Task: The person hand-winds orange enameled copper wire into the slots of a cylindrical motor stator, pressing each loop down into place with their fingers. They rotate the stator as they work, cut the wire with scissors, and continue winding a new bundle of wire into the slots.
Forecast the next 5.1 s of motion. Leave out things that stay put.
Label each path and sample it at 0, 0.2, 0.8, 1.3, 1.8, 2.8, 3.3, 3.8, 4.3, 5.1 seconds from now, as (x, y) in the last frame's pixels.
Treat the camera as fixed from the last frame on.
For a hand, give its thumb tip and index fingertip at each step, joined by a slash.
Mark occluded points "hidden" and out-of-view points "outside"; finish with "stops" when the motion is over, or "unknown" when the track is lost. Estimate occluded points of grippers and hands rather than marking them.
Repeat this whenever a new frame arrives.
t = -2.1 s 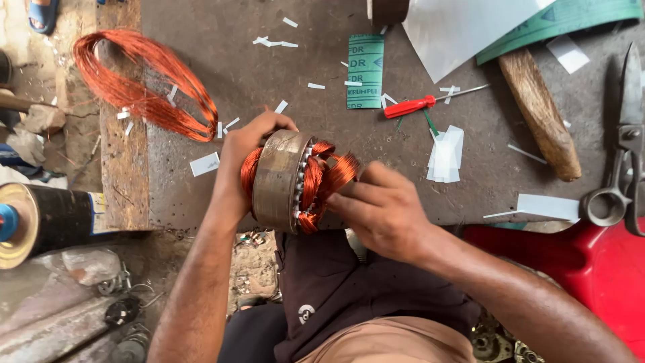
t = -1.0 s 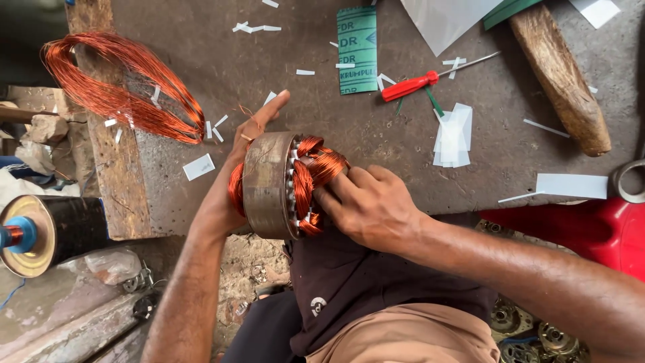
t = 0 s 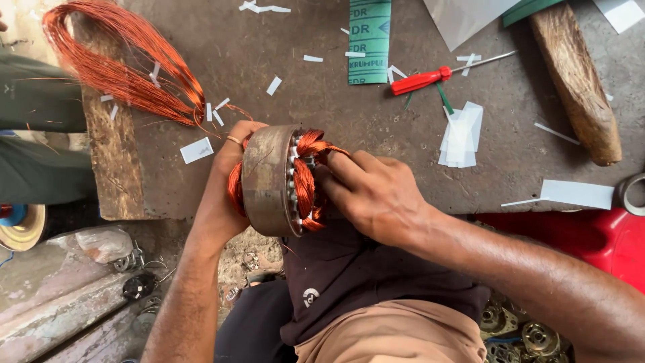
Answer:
motor stator with copper windings: (275, 180) (278, 181) (276, 177) (277, 179) (280, 186) (271, 190) (333, 153) (330, 156) (341, 143) (339, 143)
left hand: (287, 181)/(277, 138) (283, 182)/(284, 149) (291, 180)/(279, 141) (281, 182)/(263, 142) (279, 186)/(257, 145) (267, 180)/(264, 158) (323, 134)/(326, 118) (338, 144)/(322, 87) (336, 133)/(342, 88) (337, 120)/(349, 90)
right hand: (337, 194)/(320, 168) (340, 191)/(322, 166) (329, 181)/(325, 161) (329, 179)/(325, 163) (334, 169)/(323, 161) (324, 181)/(315, 164) (386, 172)/(383, 161) (389, 183)/(377, 180) (405, 177)/(387, 172) (399, 185)/(380, 166)

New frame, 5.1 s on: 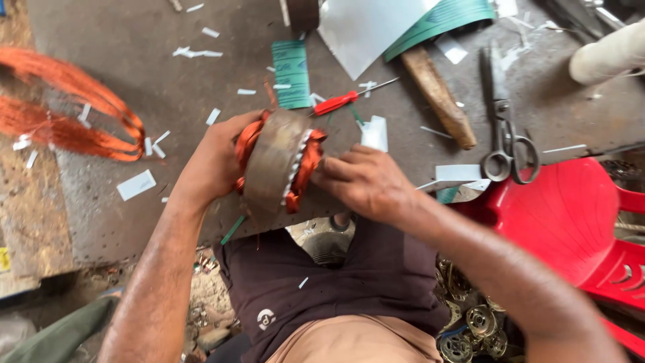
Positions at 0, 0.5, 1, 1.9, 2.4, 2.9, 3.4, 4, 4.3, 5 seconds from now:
motor stator with copper windings: (277, 164) (280, 171) (267, 186) (292, 162) (292, 162) (305, 155) (297, 151) (274, 152) (263, 160) (257, 160)
small white insulation paper piece: hidden (379, 156) (357, 192) (344, 231) (374, 190) (320, 162) hidden hidden hidden hidden
left hand: (272, 145)/(277, 121) (272, 155)/(277, 109) (247, 152)/(251, 108) (349, 242)/(347, 219) (330, 187)/(332, 186) (338, 111)/(336, 110) (337, 119)/(337, 113) (281, 94)/(291, 68) (254, 137)/(256, 110) (264, 133)/(273, 124)
right hand: (334, 189)/(315, 175) (381, 176)/(382, 155) (371, 213)/(367, 203) (354, 242)/(359, 219) (391, 196)/(388, 191) (327, 174)/(331, 167) (322, 174)/(320, 162) (321, 173)/(318, 160) (320, 176)/(317, 165) (323, 177)/(314, 155)

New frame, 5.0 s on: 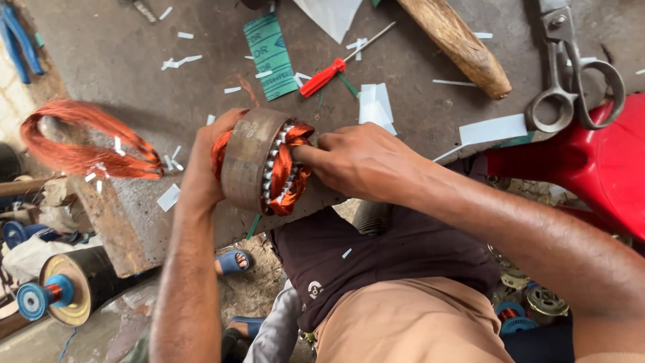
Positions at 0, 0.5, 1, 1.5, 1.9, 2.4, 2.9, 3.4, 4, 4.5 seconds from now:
motor stator with copper windings: (257, 160) (269, 153) (262, 151) (259, 148) (268, 153) (263, 149) (263, 153) (260, 138) (261, 137) (263, 134)
left hand: (251, 134)/(261, 120) (254, 134)/(260, 116) (245, 131)/(252, 117) (243, 129)/(250, 118) (263, 138)/(272, 105) (258, 156)/(256, 121) (269, 133)/(234, 117) (264, 123)/(243, 85) (263, 128)/(246, 84) (258, 122)/(250, 80)
right hand: (315, 172)/(301, 150) (321, 167)/(307, 151) (332, 172)/(295, 157) (330, 172)/(296, 155) (338, 168)/(317, 168) (334, 150)/(326, 140) (296, 137)/(298, 113) (302, 131)/(291, 110) (306, 136)/(288, 116) (312, 151)/(312, 139)

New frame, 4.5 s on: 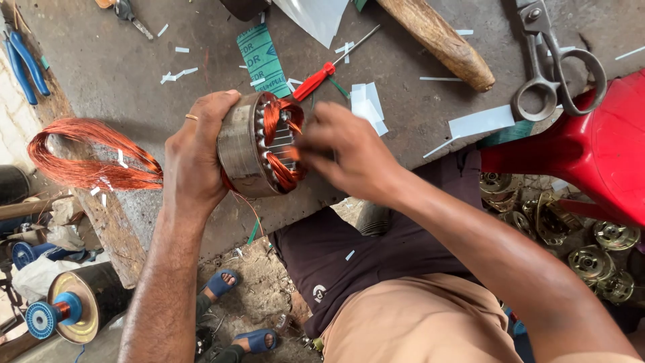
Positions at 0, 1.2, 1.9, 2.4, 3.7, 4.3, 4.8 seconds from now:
motor stator with copper windings: (255, 144) (255, 155) (255, 170) (249, 153) (251, 147) (254, 147) (255, 152)
left hand: (247, 133)/(234, 94) (239, 125)/(246, 107) (260, 150)/(232, 113) (235, 136)/(188, 82) (239, 127)/(253, 130) (241, 126)/(257, 129) (247, 151)/(252, 139)
right hand: (302, 158)/(300, 146) (299, 134)/(291, 95) (287, 148)/(242, 114) (277, 138)/(265, 76) (290, 160)/(293, 152) (326, 172)/(287, 150) (290, 154)/(283, 132)

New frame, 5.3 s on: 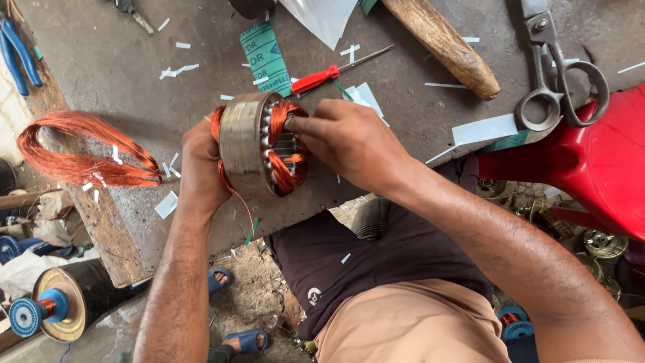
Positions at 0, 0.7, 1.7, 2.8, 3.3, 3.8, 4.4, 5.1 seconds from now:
motor stator with copper windings: (255, 145) (254, 147) (254, 152) (252, 155) (253, 157) (258, 159) stops
left hand: (253, 143)/(252, 125) (252, 144)/(252, 114) (246, 152)/(247, 142) (226, 118)/(246, 109) (244, 147)/(245, 121) (259, 151)/(257, 115) (238, 138)/(250, 136) (245, 139)/(249, 117)
right hand: (306, 143)/(290, 122) (307, 141)/(296, 124) (296, 152)/(299, 132) (300, 141)/(305, 125) (295, 143)/(302, 124) (303, 141)/(305, 134) (305, 141)/(299, 110) (306, 145)/(306, 135)

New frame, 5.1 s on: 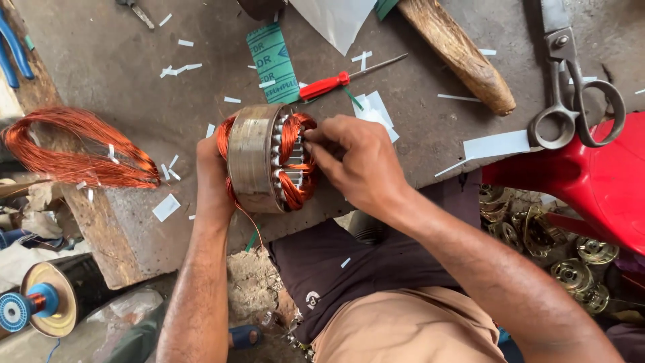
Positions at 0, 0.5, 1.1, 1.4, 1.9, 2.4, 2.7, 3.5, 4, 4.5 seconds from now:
motor stator with copper windings: (262, 158) (264, 159) (263, 164) (261, 159) (258, 152) (256, 145) (256, 146) (265, 162) stops
left hand: (248, 137)/(252, 113) (217, 162)/(229, 157) (256, 149)/(256, 143) (260, 148)/(260, 127) (253, 155)/(251, 142) (229, 127)/(234, 111) (239, 128)/(248, 118) (265, 142)/(254, 112) (250, 131)/(252, 114) (255, 135)/(253, 116)
right hand: (312, 146)/(312, 135) (361, 190)/(346, 166) (310, 163)/(302, 144) (313, 155)/(306, 137) (305, 145)/(307, 131) (303, 134)/(309, 113) (306, 132)/(309, 115) (309, 154)/(321, 151) (347, 171)/(350, 160) (441, 184)/(473, 177)

